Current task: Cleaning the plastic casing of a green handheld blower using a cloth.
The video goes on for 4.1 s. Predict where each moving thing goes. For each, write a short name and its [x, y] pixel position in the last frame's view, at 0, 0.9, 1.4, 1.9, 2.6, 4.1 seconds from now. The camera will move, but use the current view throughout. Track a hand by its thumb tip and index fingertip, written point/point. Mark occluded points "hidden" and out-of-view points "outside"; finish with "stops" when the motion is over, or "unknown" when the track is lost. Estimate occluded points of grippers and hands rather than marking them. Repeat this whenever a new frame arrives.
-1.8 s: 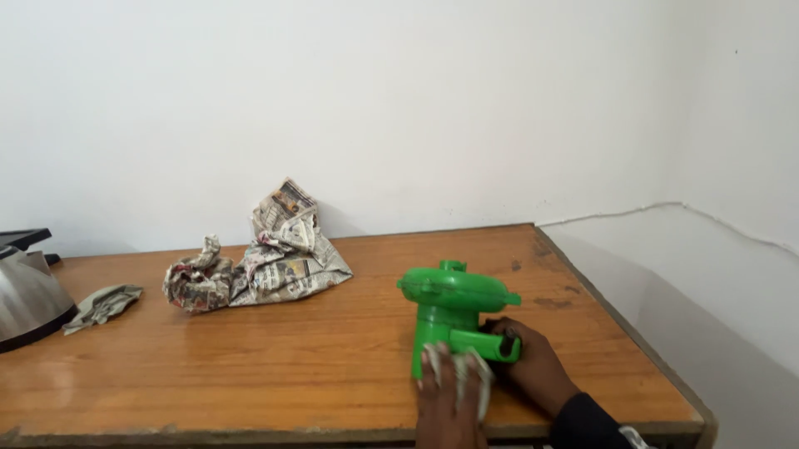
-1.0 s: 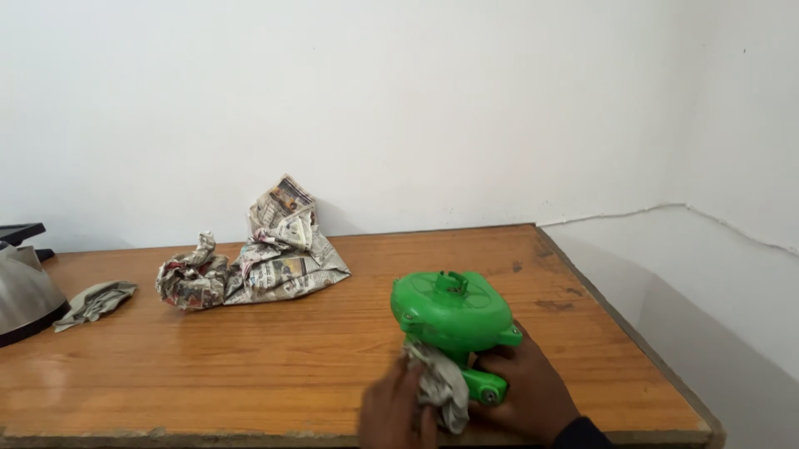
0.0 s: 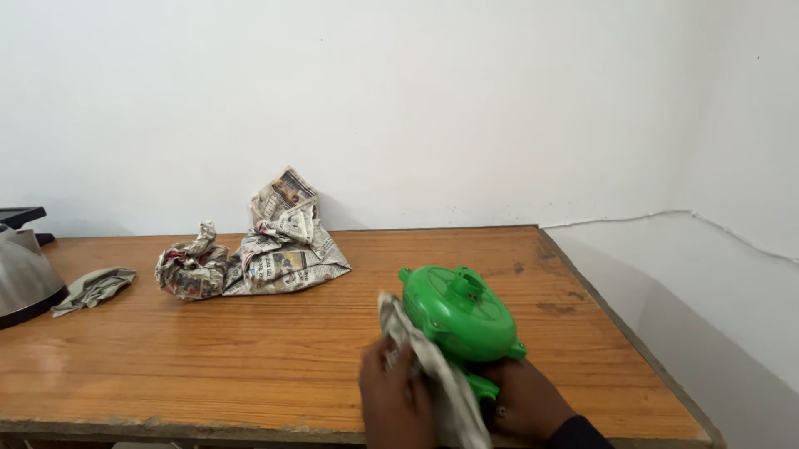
crumpled grey wiping cloth: [434, 369] [432, 366] [423, 366] [412, 373] [409, 353] [405, 335]
left hand: [411, 379]/[408, 342] [417, 384]/[386, 349] [445, 383]/[399, 340] [410, 366]/[398, 336] [419, 361]/[391, 334] [395, 305]/[388, 286]
right hand: [471, 400]/[459, 375] [467, 389]/[453, 365] [485, 400]/[458, 364] [455, 408]/[450, 383] [466, 415]/[454, 375] [463, 412]/[452, 379]

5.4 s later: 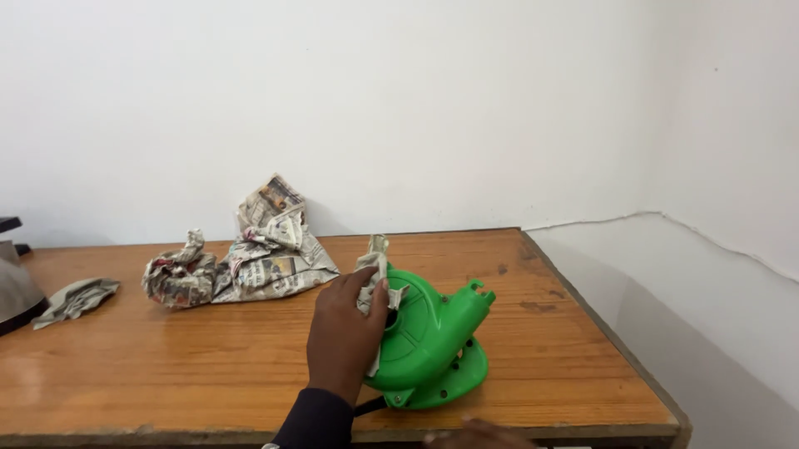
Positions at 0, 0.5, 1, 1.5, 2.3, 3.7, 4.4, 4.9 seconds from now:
green handheld blower: [424, 343] [441, 355] [438, 327] [434, 333] [422, 316] [399, 335] [430, 348] [414, 325]
crumpled grey wiping cloth: [377, 284] [405, 283] [411, 350] [419, 310] [396, 284] [397, 372] [424, 322] [412, 396]
left hand: [386, 281]/[376, 266] [417, 311]/[404, 277] [413, 378]/[411, 347] [391, 266]/[390, 268] [386, 275]/[379, 268] [401, 380]/[389, 365] [407, 294]/[409, 286] [415, 389]/[396, 359]
right hand: [478, 410]/[458, 395] [440, 320]/[482, 330] [447, 417]/[483, 327] [428, 386]/[468, 335] [431, 380]/[464, 300] [418, 369]/[429, 340] [433, 379]/[440, 341] [461, 357]/[453, 336]

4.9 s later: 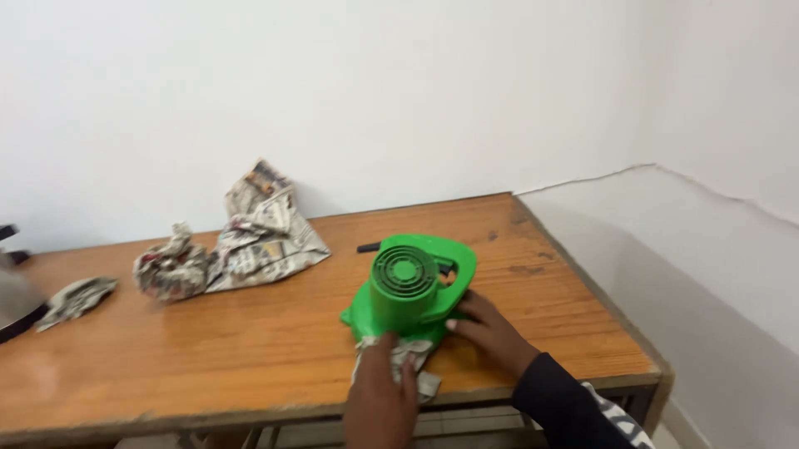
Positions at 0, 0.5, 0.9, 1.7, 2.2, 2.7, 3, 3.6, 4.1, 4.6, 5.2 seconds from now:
green handheld blower: [406, 294] [409, 297] [423, 322] [431, 312] [420, 297] [443, 277] [446, 277] [442, 269] [434, 272] stops
crumpled grey wiping cloth: [404, 362] [397, 364] [369, 330] [404, 234] [357, 302] [400, 233] [407, 240] [409, 233] [391, 260] [389, 225] [391, 241]
left hand: [406, 355]/[387, 328] [390, 351]/[371, 319] [369, 342]/[358, 309] [381, 240]/[392, 242] [455, 311]/[385, 281] [467, 277]/[421, 224] [465, 302]/[431, 238] [436, 277]/[419, 239] [420, 298]/[415, 273] [415, 252]/[415, 244] [423, 278]/[409, 245]
right hand: [453, 322]/[445, 303] [392, 222]/[405, 214] [412, 231]/[416, 267] [445, 270]/[449, 268] [443, 270]/[446, 267] [463, 277]/[463, 266] [471, 260]/[470, 261] [446, 214]/[444, 225] [449, 214]/[441, 230] [450, 213]/[442, 226] [440, 218]/[442, 226]

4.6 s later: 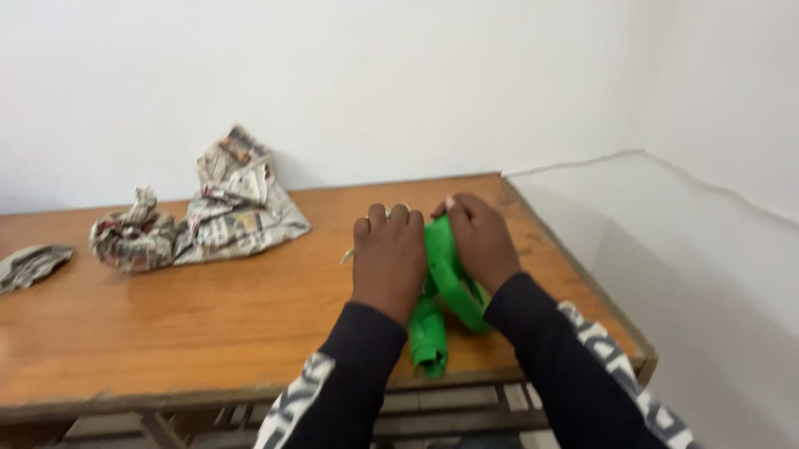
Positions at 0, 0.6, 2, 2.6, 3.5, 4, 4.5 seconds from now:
green handheld blower: [432, 264] [433, 268] [427, 273] [413, 262] [420, 262] [436, 263] [411, 272]
crumpled grey wiping cloth: [387, 215] [390, 232] [411, 252] [441, 336] [393, 274] [386, 219] [469, 421]
left hand: [414, 244]/[414, 235] [424, 273]/[410, 237] [408, 270]/[410, 252] [447, 360]/[445, 336] [396, 303]/[402, 288] [410, 262]/[410, 225] [416, 402]/[432, 371]
right hand: [453, 203]/[443, 216] [440, 207]/[440, 215] [418, 210]/[438, 232] [420, 201]/[438, 219] [431, 199]/[444, 224] [431, 201]/[440, 220] [423, 195]/[432, 212]

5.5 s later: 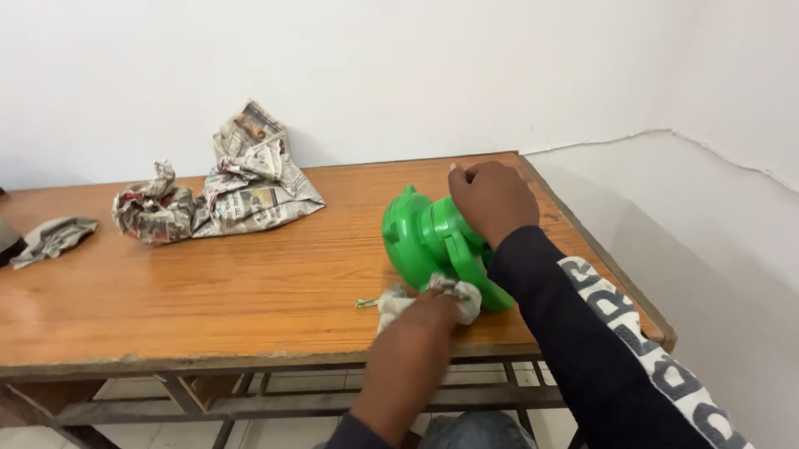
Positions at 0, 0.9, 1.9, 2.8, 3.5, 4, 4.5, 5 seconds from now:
green handheld blower: [437, 239] [459, 239] [453, 235] [462, 238] [445, 234] [453, 238] [439, 236] [426, 222]
crumpled grey wiping cloth: [432, 299] [435, 236] [451, 240] [402, 191] [440, 179] [407, 176] [416, 183] [448, 284]
left hand: [435, 302]/[440, 288] [420, 208]/[421, 186] [434, 196]/[431, 191] [431, 218]/[425, 215] [431, 184]/[427, 180] [424, 217]/[414, 202] [417, 204]/[415, 198] [429, 262]/[429, 253]
right hand: [454, 163]/[462, 187] [453, 171]/[466, 198] [461, 158]/[461, 193] [461, 155]/[462, 186] [453, 168]/[458, 190] [446, 188]/[461, 192] [456, 174]/[462, 181] [444, 174]/[455, 184]

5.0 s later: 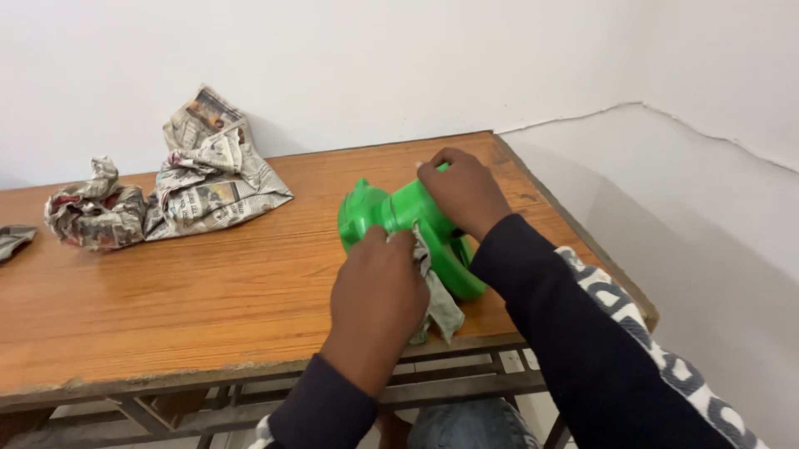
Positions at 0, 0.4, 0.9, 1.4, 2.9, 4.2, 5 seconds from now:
green handheld blower: [404, 222] [410, 238] [419, 237] [417, 234] [410, 237] [387, 255] [375, 253]
crumpled grey wiping cloth: [432, 289] [393, 221] [387, 224] [404, 218] [367, 181] [365, 243] [344, 205]
left hand: [410, 266]/[410, 257] [374, 190]/[374, 188] [389, 242]/[378, 240] [383, 188]/[381, 192] [408, 276]/[388, 205] [358, 244]/[355, 226] [340, 216]/[354, 195]
right hand: [421, 169]/[434, 178] [423, 173]/[433, 180] [422, 169]/[430, 181] [424, 168]/[430, 179] [420, 169]/[426, 177] [393, 171]/[398, 178] [391, 180]/[393, 185]

